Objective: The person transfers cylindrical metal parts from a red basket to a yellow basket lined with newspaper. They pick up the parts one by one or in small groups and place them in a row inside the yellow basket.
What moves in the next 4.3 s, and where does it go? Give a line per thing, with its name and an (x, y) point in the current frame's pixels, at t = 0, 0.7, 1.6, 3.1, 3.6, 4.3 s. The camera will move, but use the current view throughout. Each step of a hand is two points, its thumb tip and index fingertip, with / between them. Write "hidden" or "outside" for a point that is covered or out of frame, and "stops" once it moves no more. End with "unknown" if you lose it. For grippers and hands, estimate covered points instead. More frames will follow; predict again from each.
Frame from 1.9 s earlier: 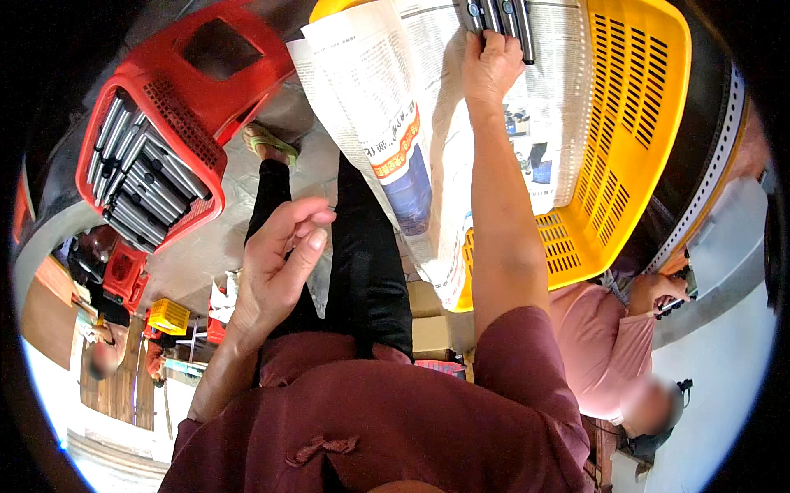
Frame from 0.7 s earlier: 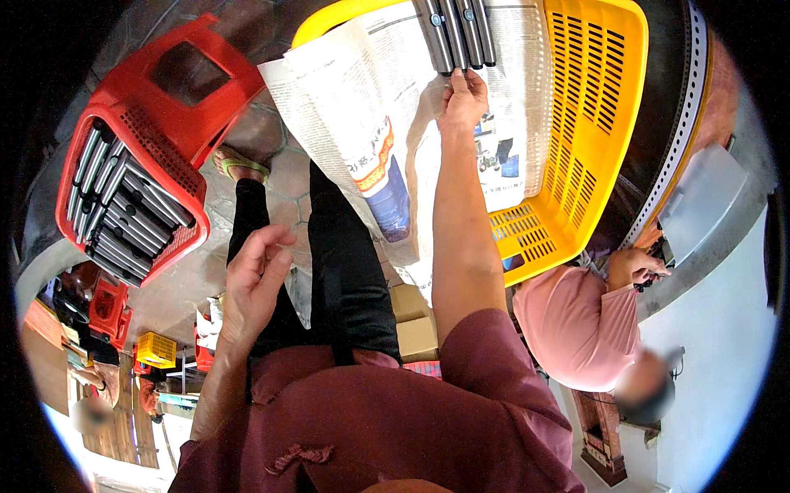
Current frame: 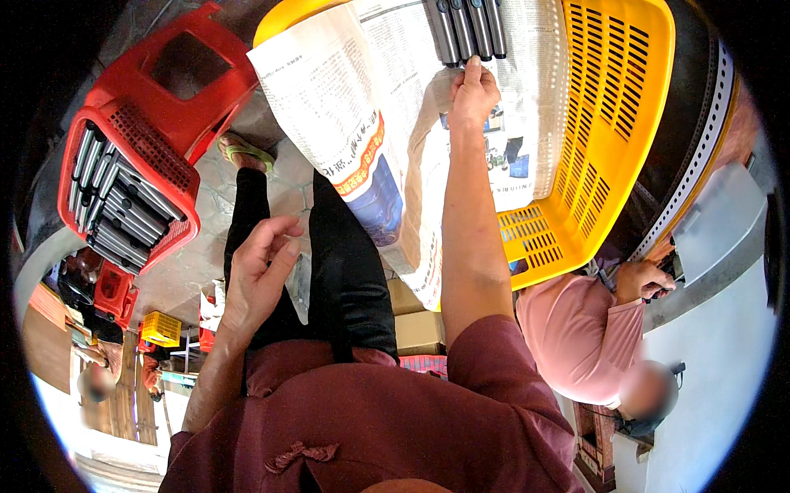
metal cylinder with black ends: hidden hidden (168, 167) (512, 62) (513, 23) (515, 28)
metal cylinder with black ends: hidden hidden hidden (268, 283) (297, 262) (295, 257)
left hand: (294, 245)/(295, 222) (257, 270)/(253, 246) (162, 287)/(161, 273) (265, 261)/(287, 267) (298, 243)/(313, 244) (295, 236)/(309, 239)
right hand: (476, 58)/(466, 66) (571, 144)/(555, 108) (158, 207)/(172, 186) (500, 79)/(523, 74) (507, 23)/(521, 23) (518, 24)/(530, 17)

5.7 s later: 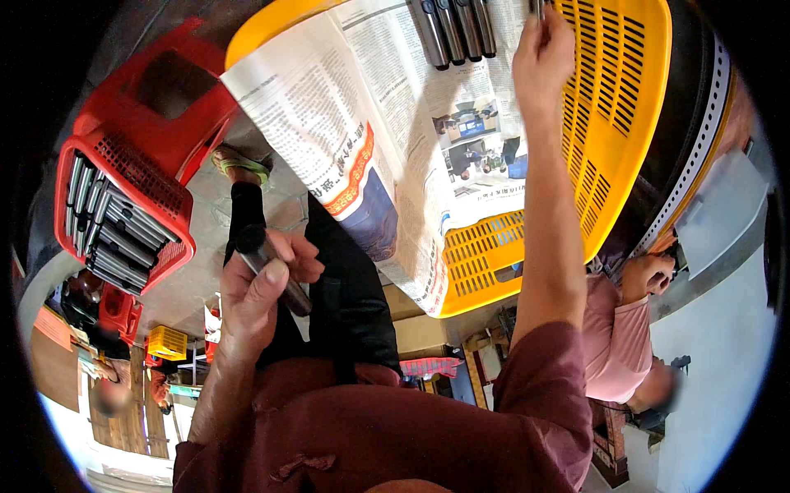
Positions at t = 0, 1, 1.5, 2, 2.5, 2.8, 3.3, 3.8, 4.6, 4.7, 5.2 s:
metal cylinder with black ends: (273, 271) (541, 24) (543, 27) (537, 25) stops
metal cylinder with black ends: hidden hidden hidden hidden hidden hidden hidden hidden (106, 277) (106, 289) (148, 299)
metal cylinder with black ends: hidden hidden hidden hidden hidden hidden hidden hidden (114, 296) (107, 299) (124, 318)
left hand: (272, 266)/(293, 254) (318, 241)/(341, 225) (310, 254)/(329, 232) (266, 292)/(279, 269) (170, 323)/(175, 310) (152, 324)/(158, 311) (141, 299)/(149, 290) (125, 277)/(133, 263) (100, 276)/(106, 269) (88, 282)/(91, 261) (102, 304)/(108, 253)
right hand: (525, 18)/(533, 9) (532, 38)/(527, 47) (530, 38)/(537, 46) (571, 88)/(569, 89) (134, 252)/(122, 239) (126, 178)/(104, 167) (116, 197)/(109, 183) (111, 195)/(111, 183) (133, 318)/(117, 321) (132, 312)/(108, 306) (179, 317)/(185, 294)

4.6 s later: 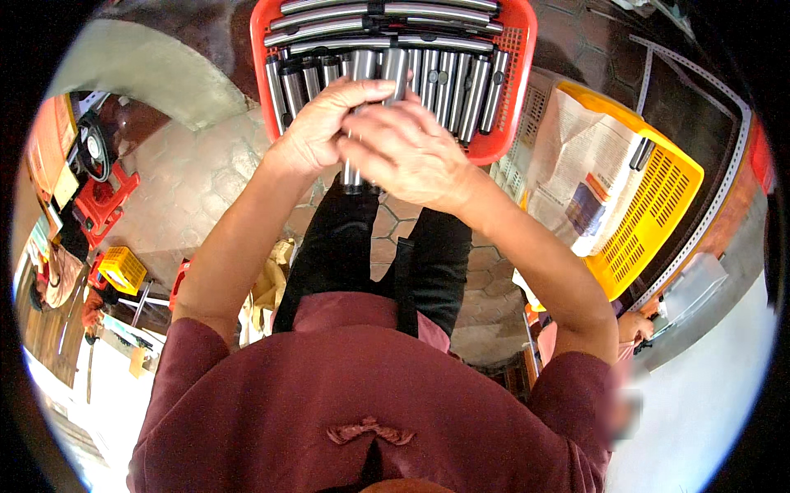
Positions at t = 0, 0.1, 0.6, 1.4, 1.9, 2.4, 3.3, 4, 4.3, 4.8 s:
metal cylinder with black ends: (390, 92) (386, 103) (565, 171) (645, 150) (647, 155) (639, 158) stops
metal cylinder with black ends: (358, 120) (355, 112) (546, 162) (601, 206) (608, 211) (610, 209) (606, 206) (599, 201) (602, 203) (622, 208)
left hand: (387, 84)/(402, 87) (377, 68)/(399, 60) (563, 135)/(558, 112) (611, 198)/(597, 190) (619, 207)/(605, 201) (621, 205)/(606, 201) (617, 203)/(603, 197) (610, 197)/(597, 192) (612, 200)/(600, 196) (632, 206)/(618, 202)
right hand: (371, 165)/(345, 148) (402, 156)/(397, 120) (536, 198)/(569, 187) (635, 153)/(639, 154) (637, 155)/(644, 155) (631, 167)/(633, 173) (636, 165)/(632, 166) (631, 163)/(632, 164) (632, 163)/(630, 165) (637, 170)/(632, 171)

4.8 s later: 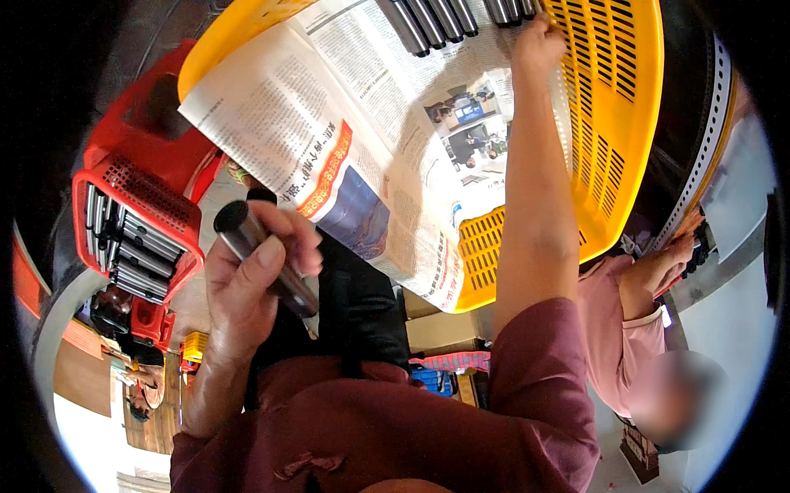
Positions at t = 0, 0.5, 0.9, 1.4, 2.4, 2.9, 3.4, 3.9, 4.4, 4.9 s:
metal cylinder with black ends: (410, 26) (410, 26) (410, 26) (410, 26) (410, 26) outside hidden hidden hidden hidden
metal cylinder with black ends: (426, 22) (426, 22) (426, 22) (426, 22) (426, 22) outside hidden hidden hidden hidden
metal cylinder with black ends: (444, 18) (444, 18) (444, 18) (444, 18) (444, 18) outside hidden hidden hidden hidden
metal cylinder with black ends: (463, 16) (463, 16) (463, 16) (463, 16) (463, 16) outside outside hidden hidden hidden
metal cylinder with black ends: (267, 260) (433, 125) (475, 7) outside (477, 1) (476, 3) (476, 3) (476, 3) outside (453, 11)
left hand: (271, 247)/(288, 229) (419, 46)/(452, 56) (451, 97)/(447, 76) (403, 257)/(409, 233) (349, 243)/(352, 217) (412, 68)/(436, 42) (426, 24)/(443, 3) (426, 21)/(444, 2) (418, 27)/(436, 8) (416, 30)/(434, 7)
right hand: (539, 17)/(536, 24) (456, 158)/(427, 154) (470, 16)/(489, 15) (480, 12)/(488, 3) outside (434, 38)/(454, 12) (422, 40)/(443, 9) (428, 43)/(446, 13) (468, 6)/outside (462, 0)/outside

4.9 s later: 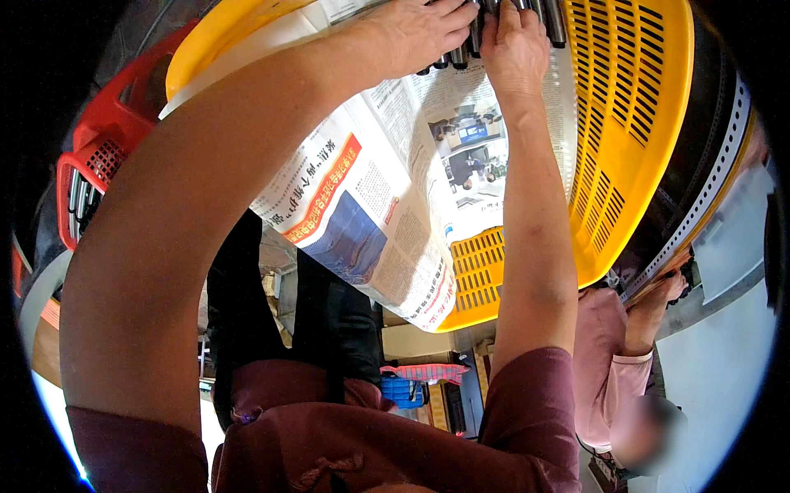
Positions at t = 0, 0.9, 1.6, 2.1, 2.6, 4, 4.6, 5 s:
metal cylinder with black ends: (555, 22) (555, 22) (555, 22) (555, 22) (555, 6) (553, 12) stops
metal cylinder with black ends: (478, 27) (491, 22) (505, 16) (504, 19) (496, 4) stops
left hand: (435, 42)/(458, 20) (420, 46)/(400, 59) (428, 44)/(421, 59) (434, 53)/(423, 60) (422, 171)/(424, 128) (387, 206)/(395, 185) (389, 207)/(398, 188) (391, 235)/(400, 214)
right hand: (488, 17)/(504, 9) (482, 56)/(486, 59) (513, 39)/(514, 53) (499, 44)/(516, 56) (534, 24)/(558, 12) (469, 32)/(518, 10) (440, 36)/(514, 3) (427, 36)/(509, 3)

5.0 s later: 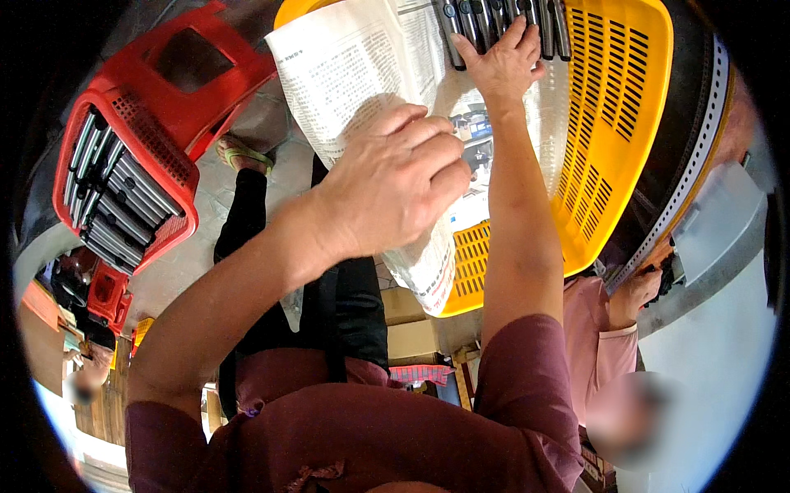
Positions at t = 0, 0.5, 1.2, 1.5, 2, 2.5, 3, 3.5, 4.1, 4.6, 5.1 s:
metal cylinder with black ends: (452, 28) (452, 28) (452, 28) (452, 28) (429, 18) (415, 20) (435, 11) hidden hidden hidden (447, 21)
metal cylinder with black ends: (470, 23) (470, 23) (470, 23) (470, 23) (449, 12) (436, 16) (456, 14) hidden hidden hidden (467, 23)
metal cylinder with black ends: (485, 21) (485, 21) (485, 21) (485, 21) (471, 7) (458, 15) (477, 20) hidden hidden hidden (486, 30)
metal cylinder with black ends: (500, 17) (500, 17) (500, 17) (500, 17) (491, 19) (478, 23) (490, 30) (485, 41) (490, 42) (493, 40) (502, 34)
metal cylinder with black ends: (515, 11) (515, 11) (509, 2) outside (500, 23) (500, 23) (517, 36) (510, 39) stops
left hand: (440, 190)/(451, 171) (317, 310)/(320, 294) (343, 286)/(352, 268) (346, 283)/(356, 267) (378, 286)/(393, 270) (482, 157)/(495, 136) (459, 54)/(460, 41) (470, 46)/(477, 26) (465, 45)/(477, 25) (466, 49)/(478, 28) (489, 110)/(491, 102)
right hand: (450, 38)/(522, 18) (491, 26)/(537, 16) (509, 13)/(523, 0) (508, 16)/(529, 6) (426, 42)/(468, 18) (437, 54)/(467, 38) (473, 45)/(494, 39) (499, 51)/(511, 40) (535, 39)/(542, 34) (545, 34)/(564, 24) (556, 37)/(564, 40)

